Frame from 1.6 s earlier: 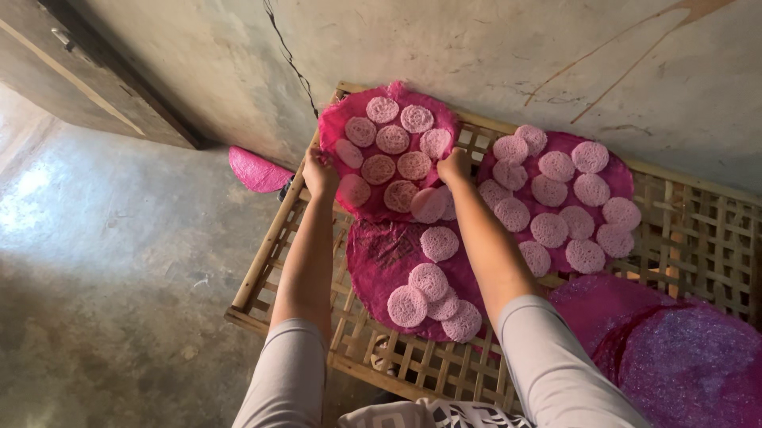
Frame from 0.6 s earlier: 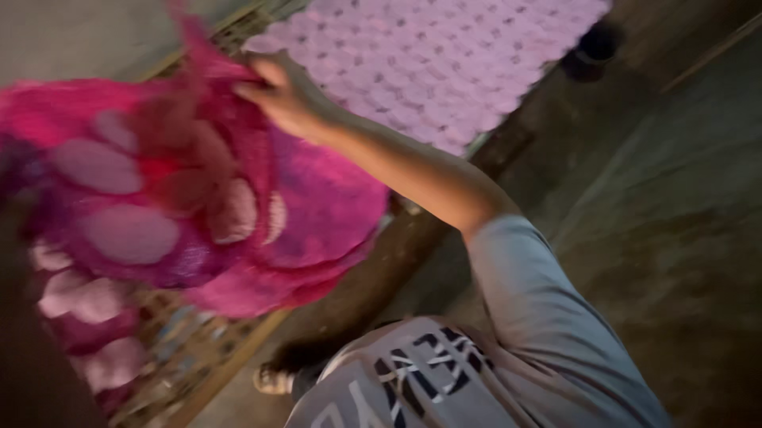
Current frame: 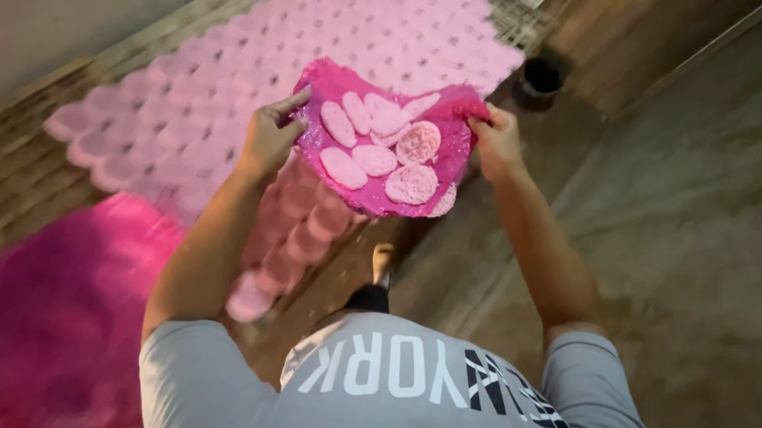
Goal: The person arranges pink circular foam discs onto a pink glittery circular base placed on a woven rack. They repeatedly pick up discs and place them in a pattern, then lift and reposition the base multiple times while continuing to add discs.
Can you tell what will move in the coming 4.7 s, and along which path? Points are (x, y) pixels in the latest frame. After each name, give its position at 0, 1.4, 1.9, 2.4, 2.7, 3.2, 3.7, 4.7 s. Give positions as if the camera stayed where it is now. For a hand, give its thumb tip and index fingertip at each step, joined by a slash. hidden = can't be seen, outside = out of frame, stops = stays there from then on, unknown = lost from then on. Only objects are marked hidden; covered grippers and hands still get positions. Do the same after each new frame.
magenta round mesh sheet: (383, 143) (355, 61) (355, 61) (355, 61) (355, 61) (355, 61) (355, 61) (340, 134)
pink round disc: hidden outside (434, 6) (429, 19) (429, 19) (426, 22) (428, 10) (394, 35)
pink round disc: hidden (358, 101) (356, 111) (422, 86) (419, 87) (413, 105) stops
pink round disc: hidden (383, 5) (383, 5) (383, 5) (364, 59) (369, 47) (401, 8) (405, 48)
left hand: (304, 127)/(309, 96) (370, 67)/(366, 66) (368, 63)/(361, 55) (377, 73)/(358, 63) (350, 95)/(338, 84) (357, 89)/(352, 87) (395, 57)/(391, 54) (278, 162)/(270, 164)
right hand: (467, 117)/(459, 109) (443, 2)/(444, 2) (435, 11)/outside (426, 60)/(421, 59) (428, 62)/(428, 52) (428, 38)/(430, 25) (422, 38)/(423, 37) (348, 115)/(341, 108)

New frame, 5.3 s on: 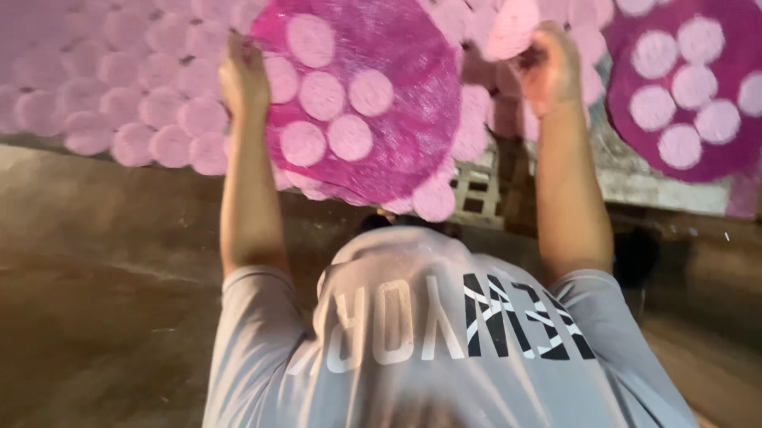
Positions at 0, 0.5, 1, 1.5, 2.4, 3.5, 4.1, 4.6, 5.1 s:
magenta round mesh sheet: (355, 97) (320, 96) stops
pink round disc: (512, 30) (474, 146) (468, 136) stops
pink round disc: (370, 92) (338, 84) (430, 156) (439, 162) (430, 160) stops
pink round disc: (349, 137) (349, 137) (349, 137) (318, 122) (443, 188) (449, 194) stops
pink round disc: (323, 95) (323, 95) (323, 95) (323, 95) (276, 71) (493, 138) (509, 140) stops
pink round disc: (302, 143) (302, 143) (302, 143) (302, 143) (302, 143) (256, 132) (434, 164) (469, 166) (495, 173)
pink round disc: (310, 39) (310, 39) (310, 39) (310, 39) (310, 39) (310, 39) (310, 39) (256, 36) (394, 105)
left hand: (258, 39)/(242, 30) (343, 90)/(334, 62) (416, 162)/(412, 144) (311, 125)/(309, 104) (273, 83)/(250, 60) (260, 141)/(242, 127) (413, 186)/(414, 157) (257, 44)/(236, 22) (400, 107)/(404, 89)
right hand: (535, 40)/(531, 37) (483, 147)/(494, 134) (462, 151)/(443, 157) (446, 169)/(455, 146) (447, 192)/(455, 179) (496, 148)/(518, 124) (455, 163)/(446, 149) (474, 169)/(484, 148) (488, 141)/(472, 131)

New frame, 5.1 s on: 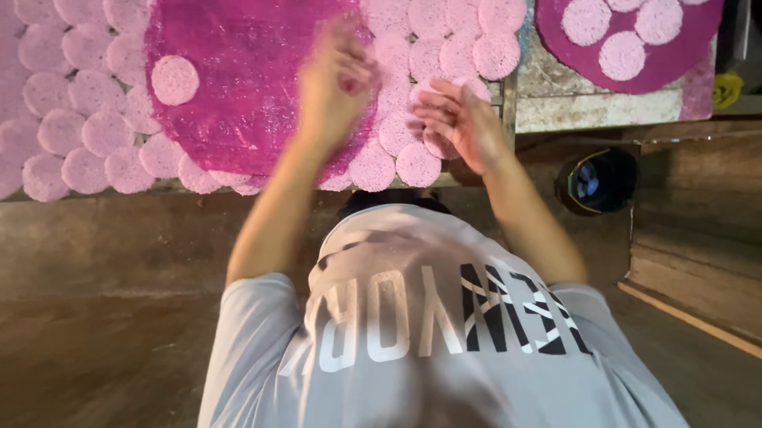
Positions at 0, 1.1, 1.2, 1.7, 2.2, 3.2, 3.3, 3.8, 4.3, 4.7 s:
magenta round mesh sheet: (262, 74) (262, 74) (262, 74) (262, 74) (286, 65) (146, 110) (146, 107) (133, 114) (175, 199) (205, 261)
translucent pink mesh sheet with discs: hidden hidden hidden hidden hidden (329, 73) (329, 73) (329, 73) (329, 73) (337, 105)
pink round disc: (354, 69) (505, 156) (507, 160) (560, 179) (560, 179) (560, 179) (560, 179) (560, 179) hidden hidden
pink round disc: (175, 80) (180, 48) (175, 36) (521, 133) (527, 131) (548, 126) (548, 126) (548, 126) hidden hidden
pink round disc: hidden hidden hidden hidden hidden (532, 34) (559, 51) (563, 80) hidden hidden
left hand: (353, 72)/(356, 50) (179, 65)/(154, 55) (187, 44)/(160, 25) (439, 136)/(428, 95) (382, 115)/(378, 95) (84, 191)/(78, 170) (76, 186)/(70, 168) (52, 190)/(40, 180) unknown
right hand: (458, 98)/(441, 88) (499, 144)/(516, 119) (488, 137)/(501, 114) (508, 128)/(510, 109) (524, 123)/(540, 100) (551, 38)/(555, 26) (565, 54)/(572, 39) (569, 82)/(590, 65) (454, 66)/(458, 45) (425, 53)/(428, 26)

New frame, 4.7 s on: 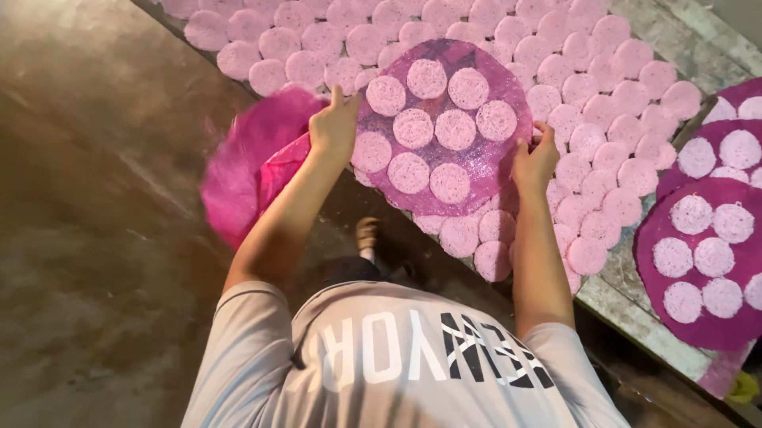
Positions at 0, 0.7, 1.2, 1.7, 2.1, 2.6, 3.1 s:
magenta round mesh sheet: (256, 160) (313, 194) (177, 104) outside outside outside outside
translucent pink mesh sheet with discs: (438, 127) (473, 132) (311, 16) outside outside outside hidden
woven bamboo tray of pink discs: (405, 77) (405, 77) (405, 77) (405, 77) (405, 77) (488, 101) (501, 120)
left hand: (349, 114)/(349, 106) (359, 95)/(355, 79) outside unknown
right hand: (521, 136)/(535, 120) (586, 126)/(589, 122) outside outside outside (467, 203)/(475, 209) (419, 203)/(413, 189)

